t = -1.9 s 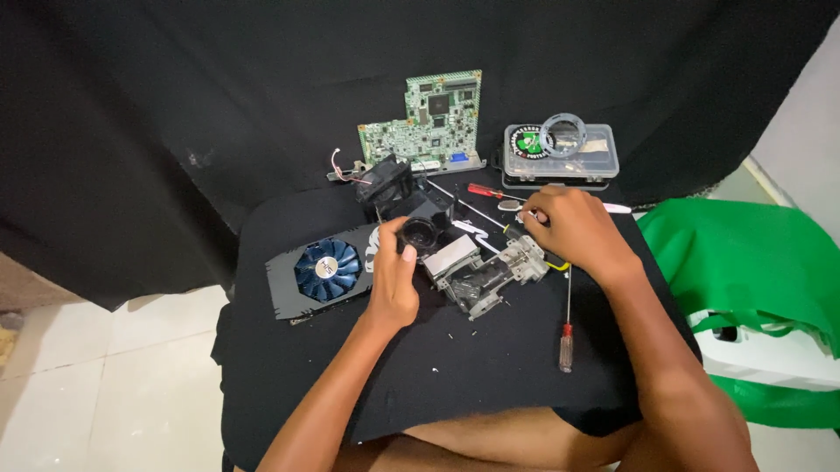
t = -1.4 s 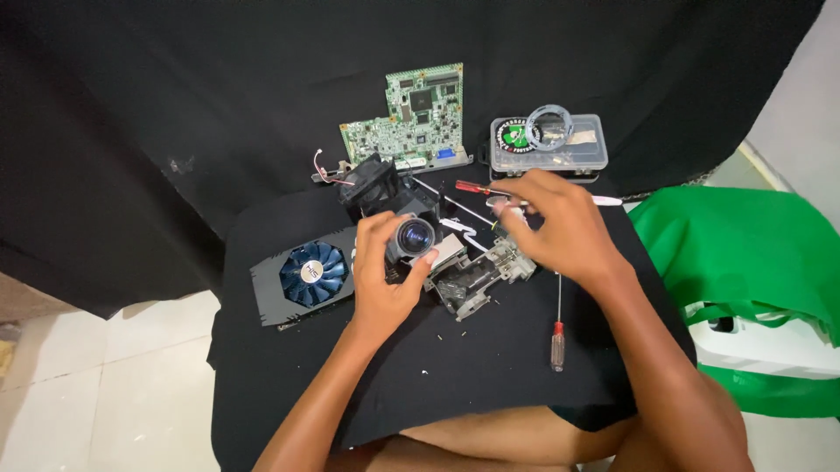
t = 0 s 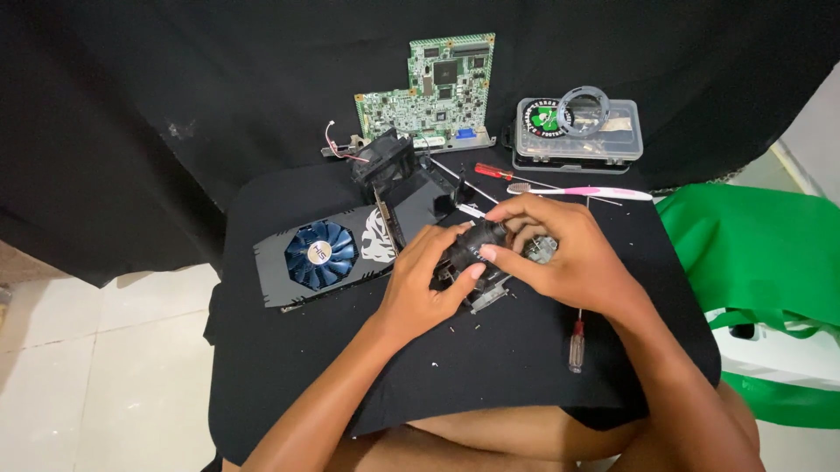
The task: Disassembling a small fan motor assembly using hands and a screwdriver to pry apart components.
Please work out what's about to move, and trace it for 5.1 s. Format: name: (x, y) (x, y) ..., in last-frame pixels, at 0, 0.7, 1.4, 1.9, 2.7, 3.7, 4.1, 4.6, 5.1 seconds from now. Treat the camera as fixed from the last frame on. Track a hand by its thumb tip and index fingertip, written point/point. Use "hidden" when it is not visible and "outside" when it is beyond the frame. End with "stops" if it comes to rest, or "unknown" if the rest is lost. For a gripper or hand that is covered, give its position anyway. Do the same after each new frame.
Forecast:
black cylindrical lens barrel: (475, 245) (458, 251) (532, 294) (511, 325) (514, 325) (543, 304) (519, 309) (507, 302) (498, 309)
gray metal and black housing assembly: (496, 273) (496, 273) (496, 268) (490, 271) (492, 269) (487, 255) stops
left hand: (484, 264)/(471, 230) (470, 255)/(457, 216) (467, 265)/(478, 244) (467, 264)/(473, 241) (468, 265)/(472, 243) (474, 274)/(481, 242) stops
right hand: (490, 254)/(486, 217) (467, 268)/(458, 234) (519, 315)/(517, 274) (491, 323)/(515, 307) (494, 331)/(521, 307) (534, 321)/(557, 289) (511, 329)/(532, 303) (501, 318)/(517, 294) (478, 314)/(491, 289)

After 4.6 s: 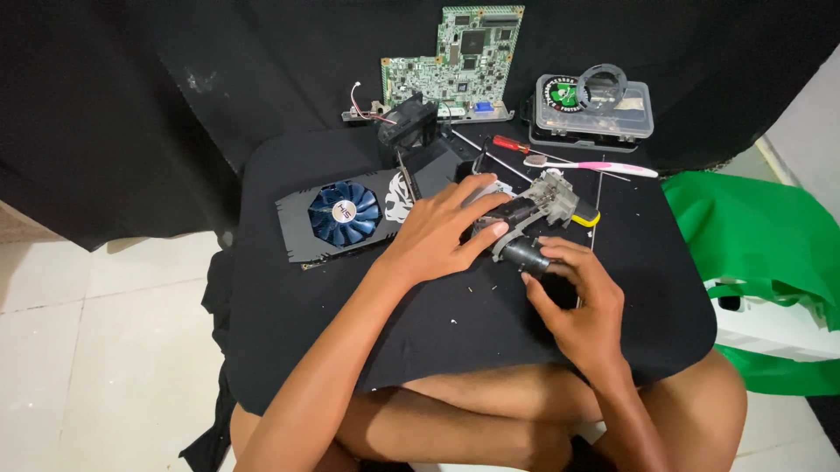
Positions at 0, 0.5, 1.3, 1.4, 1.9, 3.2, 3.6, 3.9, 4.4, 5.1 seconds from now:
right hand: (526, 276)/(544, 251) (504, 272)/(520, 245) (510, 276)/(514, 256) (507, 278)/(511, 257) (510, 270)/(511, 252) (506, 266)/(530, 241) (504, 264)/(529, 239) (502, 263)/(528, 238) (506, 273)/(527, 237) (508, 272)/(530, 238)

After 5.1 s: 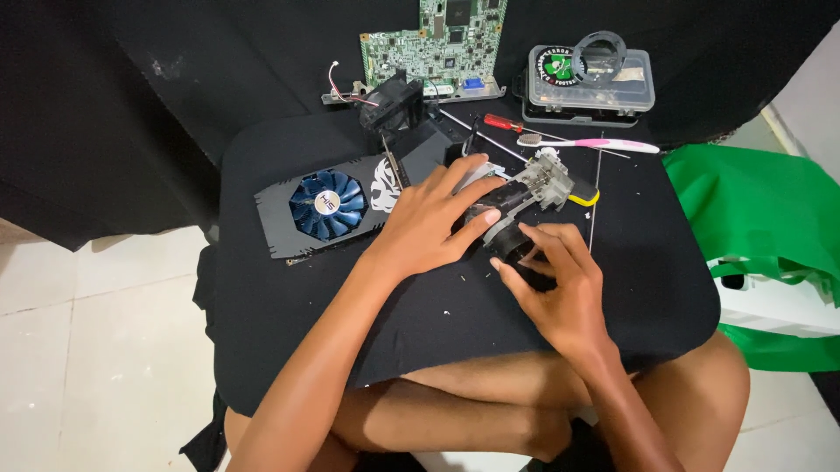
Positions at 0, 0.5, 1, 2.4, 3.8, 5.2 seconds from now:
black cylindrical lens barrel: (514, 246) (514, 243) (515, 243) (520, 225) stops
gray metal and black housing assembly: (509, 195) (509, 194) (510, 193) (511, 176) stops
left hand: (496, 213)/(501, 182) (496, 212)/(501, 182) (497, 211)/(502, 181) (492, 192)/(494, 171) stops
right hand: (501, 261)/(523, 224) (497, 260)/(521, 225) (498, 258)/(517, 224) (508, 241)/(526, 199) (506, 240)/(510, 208) (498, 238)/(520, 205)

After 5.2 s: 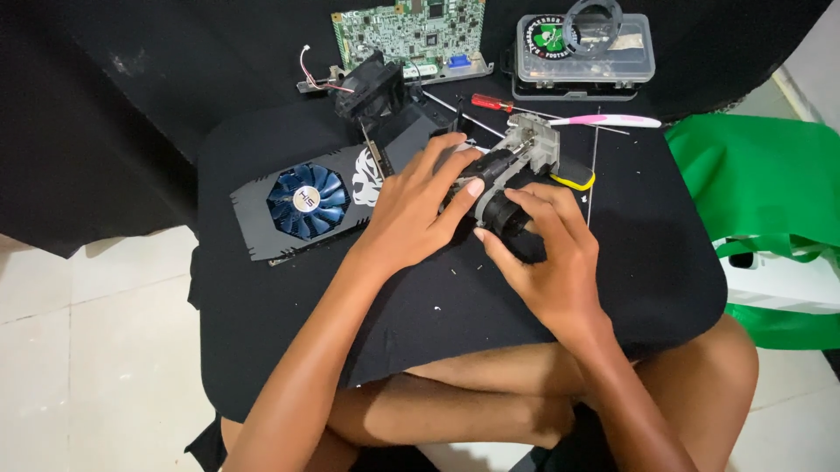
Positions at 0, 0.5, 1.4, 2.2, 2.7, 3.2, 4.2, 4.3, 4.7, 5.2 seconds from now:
black cylindrical lens barrel: (505, 216) (507, 216) (505, 212) (503, 193) (499, 196) (494, 213) (489, 226) (491, 225) (490, 216) (485, 211)
gray metal and black housing assembly: (499, 164) (499, 163) (497, 161) (488, 151) (491, 153) (486, 174) (489, 177) (490, 177) (485, 174) (486, 170)
left hand: (480, 183)/(482, 157) (480, 185)/(482, 158) (479, 184)/(481, 156) (459, 219)/(475, 134) (493, 209)/(476, 136) (492, 235)/(474, 160) (492, 232)/(474, 174) (493, 231)/(476, 177) (496, 237)/(474, 168) (483, 223)/(478, 159)
right hand: (486, 228)/(508, 193) (490, 231)/(509, 190) (489, 227)/(506, 185) (488, 220)/(484, 159) (486, 217)/(487, 168) (502, 242)/(491, 200) (491, 211)/(487, 205) (491, 209)/(487, 204) (517, 221)/(498, 195) (498, 212)/(491, 184)

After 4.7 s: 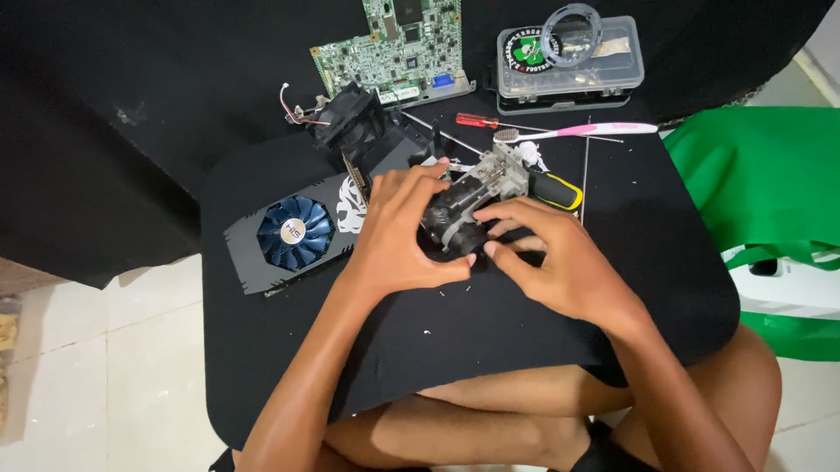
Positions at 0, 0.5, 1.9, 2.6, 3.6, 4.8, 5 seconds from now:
black cylindrical lens barrel: (469, 240) (460, 237) (455, 240) (465, 249) (466, 256) (455, 259) (458, 257)
left hand: (477, 261)/(451, 193) (460, 248)/(452, 184) (456, 249)/(461, 186) (473, 268)/(456, 198) (477, 273)/(456, 206) stops
right hand: (495, 245)/(474, 219) (472, 238)/(464, 210) (470, 272)/(454, 216) (527, 252)/(513, 203) (564, 241)/(566, 218) (468, 248)/(464, 250) (469, 245)/(467, 246)

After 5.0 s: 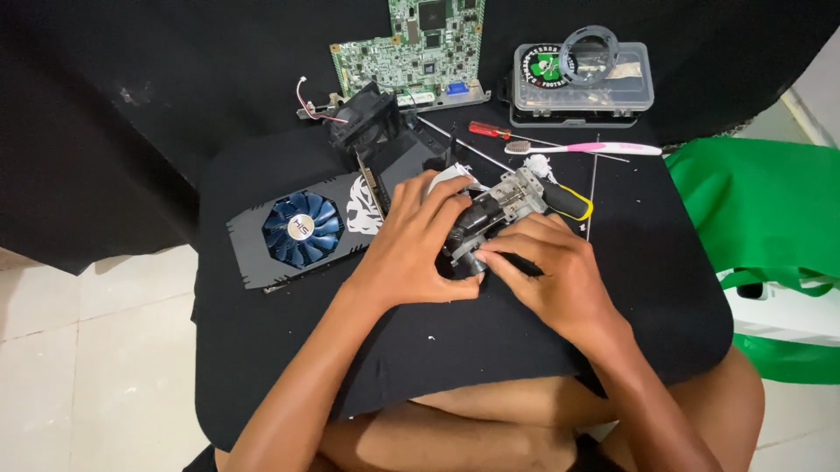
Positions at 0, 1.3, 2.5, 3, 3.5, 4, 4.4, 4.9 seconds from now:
right hand: (485, 252)/(483, 253) (483, 251)/(483, 252) (588, 213)/(579, 219) (525, 257)/(517, 252) (532, 254)/(533, 245) (518, 288)/(514, 252) (581, 237)/(605, 255) (530, 258)/(526, 253)

